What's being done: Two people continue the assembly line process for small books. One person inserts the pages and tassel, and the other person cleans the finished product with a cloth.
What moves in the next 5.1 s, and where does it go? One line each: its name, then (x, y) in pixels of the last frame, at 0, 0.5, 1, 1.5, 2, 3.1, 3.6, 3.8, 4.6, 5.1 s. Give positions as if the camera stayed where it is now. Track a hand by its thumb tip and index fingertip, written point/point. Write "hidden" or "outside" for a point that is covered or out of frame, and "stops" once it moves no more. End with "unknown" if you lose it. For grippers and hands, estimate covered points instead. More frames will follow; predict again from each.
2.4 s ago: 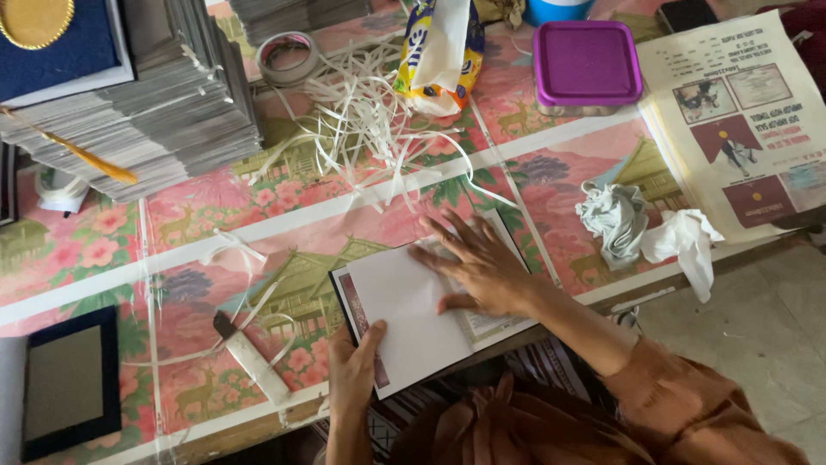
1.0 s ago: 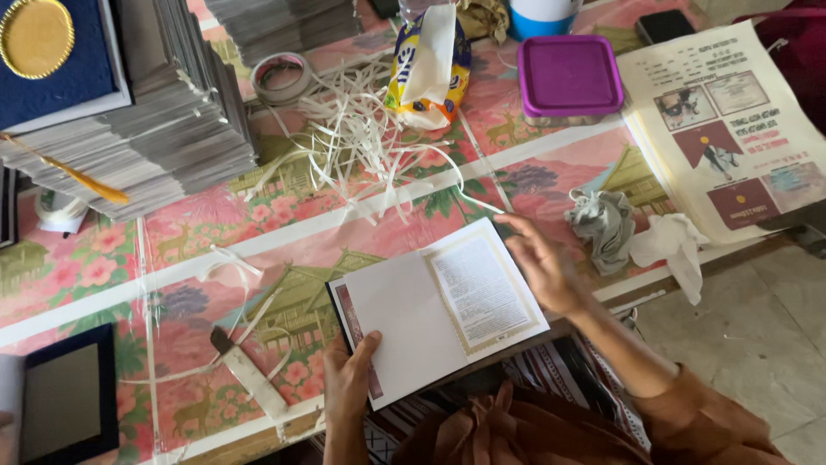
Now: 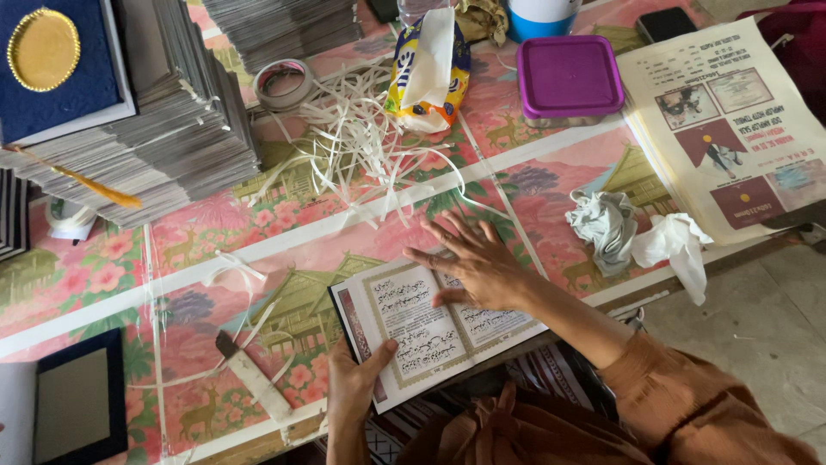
right hand: (432, 300)/(408, 249) (503, 419)/(445, 361) (466, 267)/(467, 225) (469, 269)/(471, 233) (477, 323)/(454, 286) (506, 433)/(453, 359) (468, 249)/(468, 221) (471, 250)/(472, 225) (439, 348)/(421, 298) (450, 347)/(415, 291)

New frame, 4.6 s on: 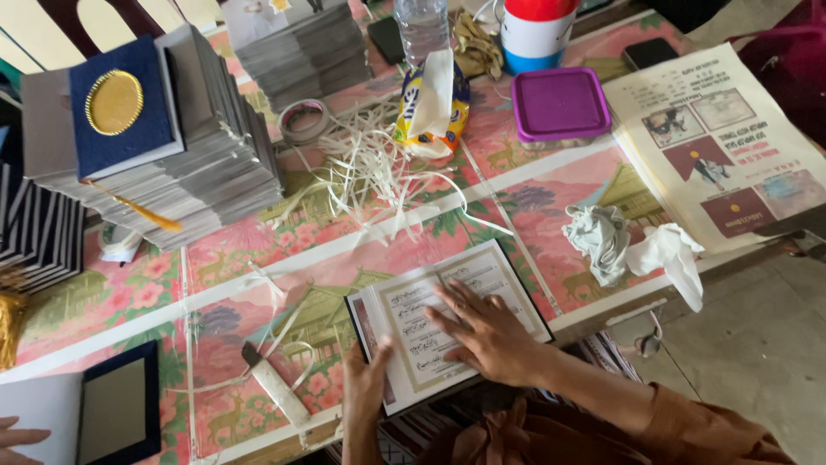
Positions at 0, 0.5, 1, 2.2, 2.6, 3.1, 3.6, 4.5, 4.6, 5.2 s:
navy book with gold oval and tassel: (448, 324) (445, 325) (442, 322) (441, 326) (444, 326) (442, 321) (437, 327) (487, 377) (475, 371) (461, 388)
left hand: (393, 341)/(395, 336) (402, 343)/(394, 326) (398, 343)/(392, 326) (397, 344)/(388, 331) (387, 339)/(374, 367) (400, 345)/(391, 339) (395, 344)/(384, 335) outside/(526, 401) outside/(493, 389) (305, 391)/(382, 306)
right hand: (443, 354)/(426, 307) (453, 353)/(421, 302) (507, 422)/(454, 369) (525, 288)/(487, 280) (447, 356)/(429, 301) (445, 327)/(416, 270) (507, 402)/(479, 332) (511, 370)/(489, 346) (511, 372)/(483, 347) (521, 365)/(502, 341)

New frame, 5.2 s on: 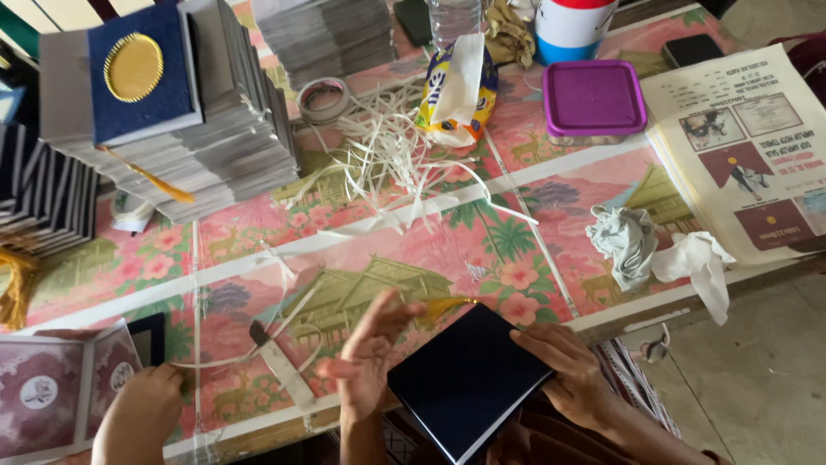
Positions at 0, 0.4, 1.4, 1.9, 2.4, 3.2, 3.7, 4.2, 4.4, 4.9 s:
navy book with gold oval and tassel: (470, 380) (473, 326) (457, 306) (456, 279) (464, 282) (461, 280) (452, 278) (452, 281) (443, 281) (505, 272)
left hand: (316, 374)/(397, 293) (458, 388)/(451, 338) (458, 378)/(465, 376) (550, 395)/(562, 421) (564, 401)/(570, 428) (568, 402)/(575, 429) (578, 412)/(586, 438) stops
right hand: (533, 362)/(515, 335) (524, 359)/(515, 360) (473, 320)/(473, 279) (487, 292)/(481, 268) (489, 290)/(488, 268) (482, 286)/(487, 276) (488, 299)/(485, 283) (483, 292)/(473, 261) (480, 303)/(473, 281) (523, 274)/(506, 266)

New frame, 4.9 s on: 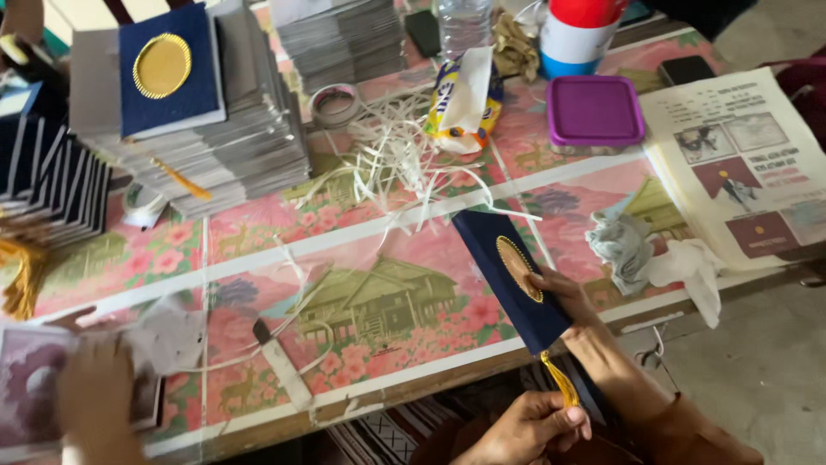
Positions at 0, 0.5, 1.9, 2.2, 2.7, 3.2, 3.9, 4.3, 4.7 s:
navy book with gold oval and tassel: (514, 276) (499, 260) (465, 277) (465, 274) (461, 275) (460, 272) stops
left hand: (583, 408)/(588, 433) (595, 415)/(602, 442) stops
right hand: (530, 278)/(513, 272) (532, 277)/(549, 250) (497, 297)/(492, 279) (496, 298)/(491, 278) (492, 301)/(490, 278) (488, 299)/(490, 276) (491, 295)/(488, 277) stops

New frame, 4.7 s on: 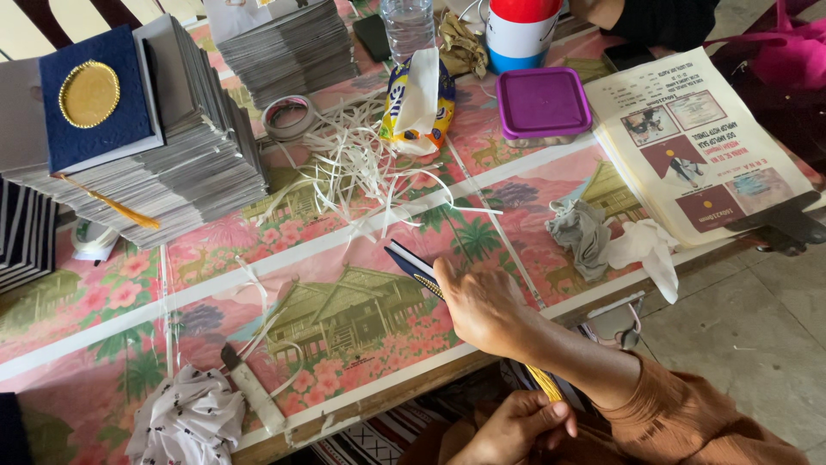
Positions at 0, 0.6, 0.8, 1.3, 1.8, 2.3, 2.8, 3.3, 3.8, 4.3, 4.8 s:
navy book with gold oval and tassel: (418, 271) (417, 270) (416, 270) (414, 269) (413, 269) (411, 270) (412, 270) (411, 269) (409, 270) (433, 281) (329, 256)
left hand: (569, 406)/(575, 431) (568, 406)/(573, 432) (567, 406)/(574, 432) (567, 405)/(572, 430) (569, 406)/(574, 432) (567, 407)/(573, 432) (566, 407)/(572, 432) (567, 407)/(572, 432) (565, 406)/(570, 431) (550, 404)/(554, 429) (354, 370)/(318, 344)
right hand: (459, 293)/(451, 280) (460, 293)/(449, 282) (460, 293)/(446, 280) (461, 296)/(446, 281) (464, 297)/(445, 281) (463, 298)/(445, 285) (463, 296)/(446, 285) (462, 297)/(443, 282) (455, 294)/(440, 284) (443, 285)/(450, 265) (367, 271)/(363, 225)

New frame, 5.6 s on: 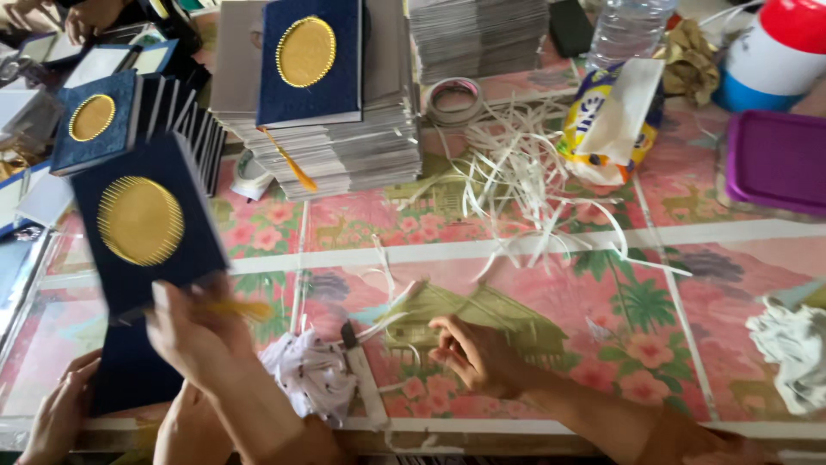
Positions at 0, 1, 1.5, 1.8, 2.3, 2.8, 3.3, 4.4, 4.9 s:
navy book with gold oval and tassel: (146, 226) (95, 81) (95, 81) (95, 81) hidden hidden hidden hidden hidden
navy book with gold oval and tassel: (310, 56) (310, 56) (287, 33) outside (90, 92) stops
loose white paper strips: (387, 316) (387, 316) (387, 316) (387, 316) (387, 316) (387, 316) (392, 311) (470, 269) (475, 267)
left hand: (163, 286)/(167, 286) (336, 106)/(242, 41) (252, 104)/(279, 37) (7, 115)/outside (143, 182)/(128, 135) (294, 185)/(281, 157) (428, 354)/(372, 310) (464, 250)/(446, 228) (466, 252)/(455, 238)
right hand: (434, 355)/(432, 331) (436, 340)/(435, 333) (436, 341)/(440, 340) (436, 338)/(438, 339) (435, 337)/(437, 340) (438, 340)/(441, 342) (450, 332)/(450, 334) (510, 297)/(517, 288) (505, 313)/(511, 305)

